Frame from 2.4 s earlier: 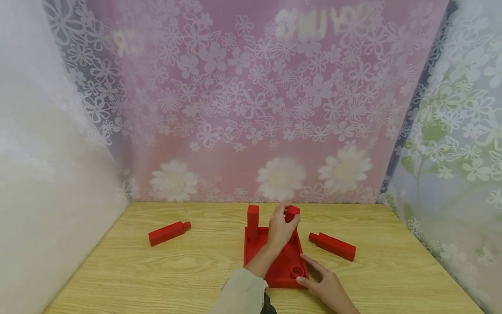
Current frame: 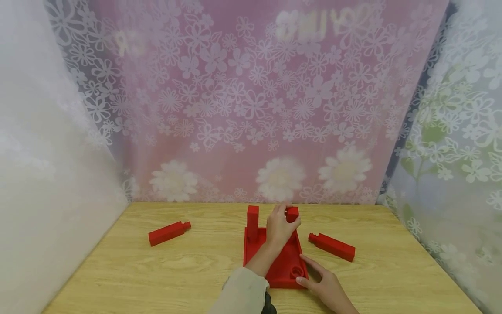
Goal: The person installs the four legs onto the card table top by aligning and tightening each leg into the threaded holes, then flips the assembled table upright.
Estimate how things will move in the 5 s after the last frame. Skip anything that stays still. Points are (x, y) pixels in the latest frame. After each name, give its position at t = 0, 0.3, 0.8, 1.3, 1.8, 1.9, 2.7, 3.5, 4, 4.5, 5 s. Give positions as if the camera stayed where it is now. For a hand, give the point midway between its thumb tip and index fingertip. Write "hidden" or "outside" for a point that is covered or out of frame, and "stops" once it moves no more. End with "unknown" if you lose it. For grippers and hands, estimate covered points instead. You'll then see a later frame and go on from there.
red square table leg: (169, 233) (169, 233) (169, 233) (169, 233) (169, 233) (169, 233) (169, 233) (169, 232) (172, 230) (178, 232) (187, 235)
left hand: (301, 211) (302, 209) (293, 198) (247, 196) (199, 208) (189, 212) (168, 232) (168, 234) (170, 232) (177, 234) (186, 237)

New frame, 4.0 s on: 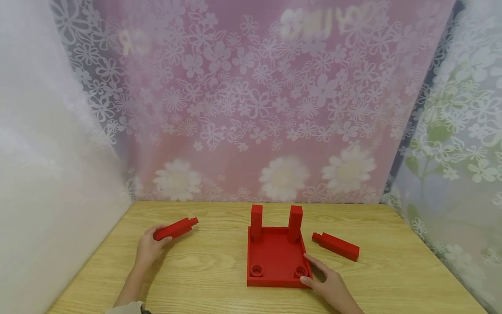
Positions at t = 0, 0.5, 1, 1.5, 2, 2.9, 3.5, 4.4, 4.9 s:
red square table leg: (176, 229) (182, 231) (191, 234) (203, 237) (216, 242) (228, 245) (233, 251) (246, 250) (253, 254)
left hand: (174, 231) (181, 233) (190, 236) (201, 238) (214, 243) (224, 245) (233, 242) (255, 239) (265, 242)

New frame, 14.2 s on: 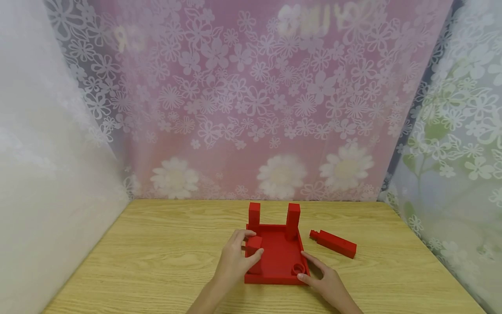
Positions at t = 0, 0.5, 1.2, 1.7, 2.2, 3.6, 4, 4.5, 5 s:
left hand: (265, 242) (266, 240) (266, 242) (265, 242) (265, 242) (258, 255) (255, 257) stops

